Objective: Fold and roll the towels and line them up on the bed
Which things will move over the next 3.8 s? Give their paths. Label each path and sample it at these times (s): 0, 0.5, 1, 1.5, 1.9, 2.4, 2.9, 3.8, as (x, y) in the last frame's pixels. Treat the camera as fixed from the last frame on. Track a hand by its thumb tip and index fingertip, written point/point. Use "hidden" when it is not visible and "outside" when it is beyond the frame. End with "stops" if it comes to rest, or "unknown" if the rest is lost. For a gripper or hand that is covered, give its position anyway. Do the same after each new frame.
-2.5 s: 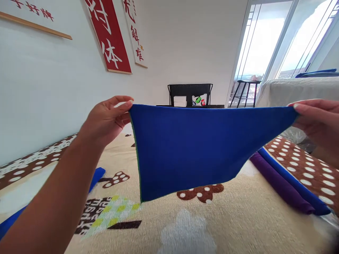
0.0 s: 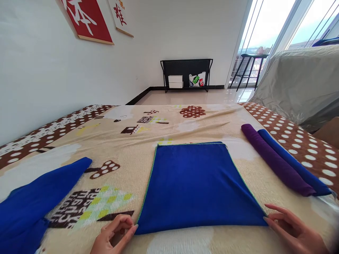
right hand: (268, 220)/(266, 206) (265, 209)/(264, 194) (188, 147)/(184, 142) (218, 147)/(214, 142) (224, 145)/(224, 144) (224, 144)/(226, 144) (223, 143)/(226, 145) (224, 140)/(224, 139)

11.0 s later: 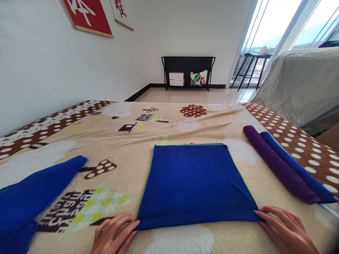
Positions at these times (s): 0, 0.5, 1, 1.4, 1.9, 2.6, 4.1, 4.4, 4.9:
blue towel with green trim: (195, 184) (195, 181) stops
left hand: (129, 232)/(138, 222) (134, 220)/(137, 217) (169, 217)/(180, 208) (181, 214)/(187, 207) (168, 221)/(183, 206) (140, 215)/(142, 209) (175, 227)/(177, 203) (189, 221)/(193, 198) (143, 223)/(154, 209)
right hand: (263, 227)/(257, 213) (259, 212)/(256, 206) (232, 212)/(221, 207) (218, 211)/(215, 206) (220, 208)/(216, 208) (248, 207)/(253, 207) (233, 221)/(228, 197) (216, 215)/(209, 193) (258, 217)/(251, 200)

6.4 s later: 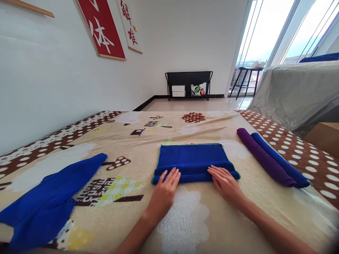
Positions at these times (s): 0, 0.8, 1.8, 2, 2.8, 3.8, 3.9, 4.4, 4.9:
blue towel with green trim: (194, 164) (194, 163) (193, 173) (192, 172) (193, 171) (193, 173) (192, 173) (193, 170) (192, 175)
left hand: (173, 186)/(183, 175) (156, 186)/(166, 178) (177, 195)/(180, 181) (169, 191)/(171, 177) (192, 184)/(194, 171) (149, 180)/(152, 168) (149, 191)/(156, 177) (154, 184)/(162, 183) (192, 189)/(196, 176)
right hand: (214, 179)/(206, 171) (238, 182)/(230, 175) (215, 193)/(210, 177) (220, 190)/(217, 174) (197, 184)/(193, 172) (235, 174)/(231, 164) (240, 184)/(234, 173) (237, 178)/(233, 179) (200, 186)/(193, 176)

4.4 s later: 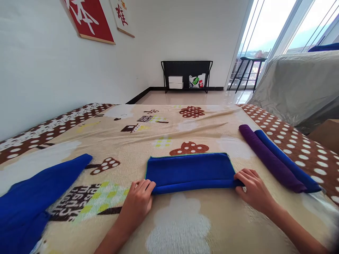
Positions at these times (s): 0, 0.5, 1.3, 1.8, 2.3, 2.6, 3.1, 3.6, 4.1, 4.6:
blue towel with green trim: (191, 175) (191, 181) (190, 182) (190, 174) (190, 172) (189, 171) (189, 164) (187, 162) stops
left hand: (146, 193)/(155, 191) (191, 200)/(195, 182) (143, 203)/(153, 190) (163, 182)/(168, 172) (162, 184)/(166, 169) (154, 179)/(159, 169) (181, 171)/(185, 157) (171, 169)/(171, 157) (156, 169)/(158, 159) (156, 169)/(158, 159)
right hand: (241, 184)/(236, 185) (199, 195)/(192, 182) (242, 196)/(234, 187) (218, 180)/(209, 169) (222, 183)/(216, 168) (224, 176)/(214, 166) (196, 171)/(187, 156) (210, 169)/(200, 155) (222, 166)/(215, 154) (222, 166)/(215, 154)

